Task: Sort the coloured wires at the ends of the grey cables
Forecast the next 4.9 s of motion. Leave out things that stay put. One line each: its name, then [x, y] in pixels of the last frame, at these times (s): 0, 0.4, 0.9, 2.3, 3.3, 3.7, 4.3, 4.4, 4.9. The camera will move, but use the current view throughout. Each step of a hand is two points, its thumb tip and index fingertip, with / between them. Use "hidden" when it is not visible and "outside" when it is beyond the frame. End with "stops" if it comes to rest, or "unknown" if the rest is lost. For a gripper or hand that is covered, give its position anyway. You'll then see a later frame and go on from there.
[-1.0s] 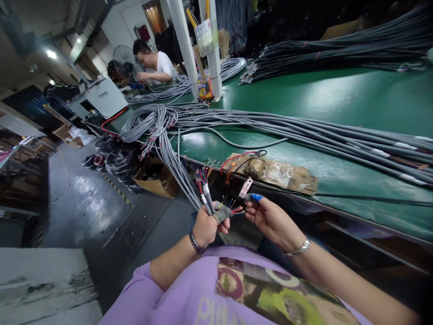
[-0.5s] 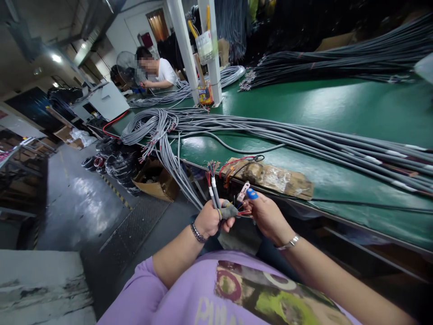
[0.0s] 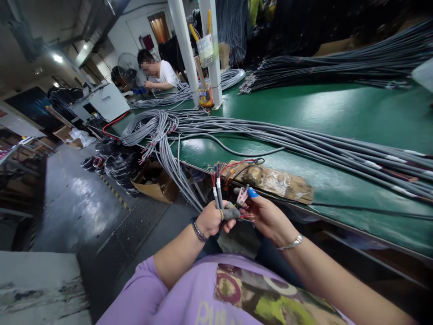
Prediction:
bundle of grey cables with coloured wire ends: [219, 195] [218, 195] [216, 200] [214, 204] [215, 198] [210, 203] [217, 201] [217, 201] [216, 209]
left hand: [241, 211]/[234, 216] [241, 212]/[234, 217] [241, 217]/[233, 225] [241, 214]/[234, 224] [240, 208]/[233, 218] [235, 210]/[233, 220] [239, 208]/[235, 218] [239, 208]/[235, 218] [237, 215]/[234, 226]
right hand: [246, 190]/[242, 196] [249, 187]/[243, 196] [243, 192]/[240, 197] [249, 187]/[243, 195] [252, 185]/[239, 192] [249, 188]/[243, 193] [250, 189]/[243, 196] [249, 188]/[242, 197] [241, 207]/[238, 211]

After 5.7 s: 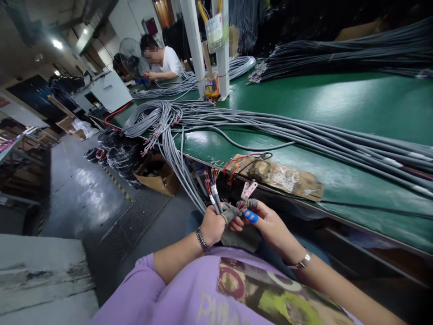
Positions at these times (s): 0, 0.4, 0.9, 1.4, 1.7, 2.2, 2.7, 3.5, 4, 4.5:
bundle of grey cables with coloured wire ends: [216, 200] [231, 213] [212, 202] [213, 202] [212, 202] [217, 206] [221, 207] [209, 202] [215, 204] [210, 203]
left hand: [240, 206]/[239, 219] [251, 224]/[243, 232] [235, 208]/[235, 218] [236, 208]/[235, 219] [236, 209]/[234, 219] [240, 211]/[237, 225] [243, 216]/[238, 229] [230, 207]/[231, 214] [237, 210]/[234, 224] [232, 206]/[231, 219]
right hand: [243, 211]/[242, 210] [238, 216]/[243, 220] [238, 206]/[238, 210] [236, 208]/[239, 211] [240, 204]/[240, 209] [236, 211]/[241, 216] [234, 207]/[238, 213] [235, 216]/[240, 221] [235, 210]/[236, 211] [237, 210]/[244, 217]

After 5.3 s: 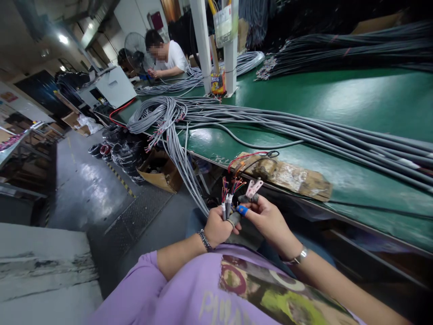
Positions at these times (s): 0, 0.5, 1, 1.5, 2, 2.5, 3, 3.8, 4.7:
bundle of grey cables with coloured wire ends: [227, 208] [227, 208] [224, 207] [224, 207] [222, 205] [214, 197] [223, 190] [223, 193] [227, 188]
left hand: [245, 214]/[237, 220] [245, 215]/[238, 220] [245, 213]/[237, 220] [244, 212]/[236, 220] [243, 210]/[236, 220] [239, 208]/[234, 218] [249, 202]/[242, 212] [249, 205]/[242, 215] [253, 200]/[243, 210]
right hand: [238, 207]/[242, 201] [238, 208]/[242, 202] [237, 207]/[241, 200] [237, 206]/[240, 200] [237, 207]/[243, 201] [260, 189]/[251, 197] [260, 181]/[246, 190] [264, 178]/[250, 187] [262, 178]/[251, 188]

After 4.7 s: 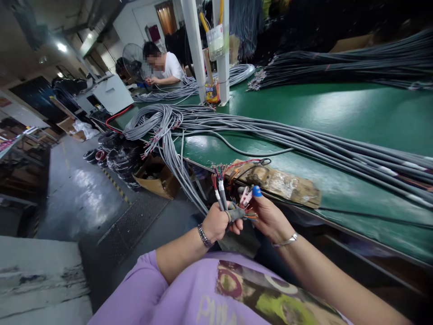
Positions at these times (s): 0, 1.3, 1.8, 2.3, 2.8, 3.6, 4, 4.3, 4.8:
bundle of grey cables with coloured wire ends: [222, 196] [217, 201] [212, 200] [217, 200] [219, 208] [222, 208] [210, 204] [207, 203] [219, 195]
left hand: [247, 208]/[238, 218] [243, 209]/[237, 219] [236, 205]/[235, 214] [240, 205]/[238, 218] [242, 215]/[238, 226] [245, 218]/[240, 229] [234, 209]/[232, 218] [231, 208]/[230, 216] [244, 207]/[237, 216]
right hand: [255, 186]/[245, 196] [260, 185]/[243, 195] [253, 192]/[250, 200] [253, 187]/[242, 193] [243, 209]/[244, 215] [239, 213]/[241, 218] [237, 218]/[243, 222] [248, 213]/[248, 220] [253, 187]/[244, 196]

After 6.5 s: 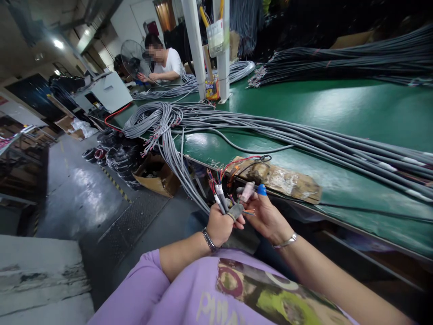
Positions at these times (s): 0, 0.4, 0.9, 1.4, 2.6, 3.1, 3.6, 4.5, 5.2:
bundle of grey cables with coloured wire ends: [221, 199] [219, 204] [229, 207] [220, 202] [207, 199] [215, 195] [219, 194] [214, 199] [215, 199]
left hand: [244, 203]/[241, 214] [241, 209]/[239, 221] [250, 217]/[242, 227] [243, 210]/[242, 222] [230, 202]/[228, 211] [243, 203]/[239, 213] [243, 202]/[238, 213] [240, 202]/[239, 212] [240, 203]/[239, 213]
right hand: [259, 184]/[241, 194] [248, 208]/[245, 210] [246, 208]/[246, 214] [241, 209]/[244, 213] [239, 212]/[243, 215] [254, 185]/[242, 195] [254, 183]/[241, 192] [256, 189]/[249, 196] [260, 183]/[248, 192]

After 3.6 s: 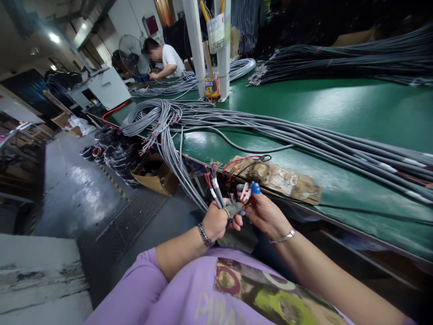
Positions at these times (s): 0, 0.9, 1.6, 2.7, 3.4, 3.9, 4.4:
bundle of grey cables with coloured wire ends: [217, 194] [213, 198] [213, 199] [215, 199] [207, 202] [208, 201] [214, 199]
left hand: [242, 202]/[237, 213] [239, 202]/[237, 212] [239, 204]/[237, 213] [240, 200]/[238, 211] [237, 210]/[236, 209] [239, 207]/[236, 204] [244, 208]/[242, 204]
right hand: [253, 182]/[240, 192] [255, 188]/[248, 196] [259, 183]/[247, 191] [256, 184]/[246, 190] [240, 206]/[241, 210] [256, 188]/[251, 196] [255, 182]/[246, 191]

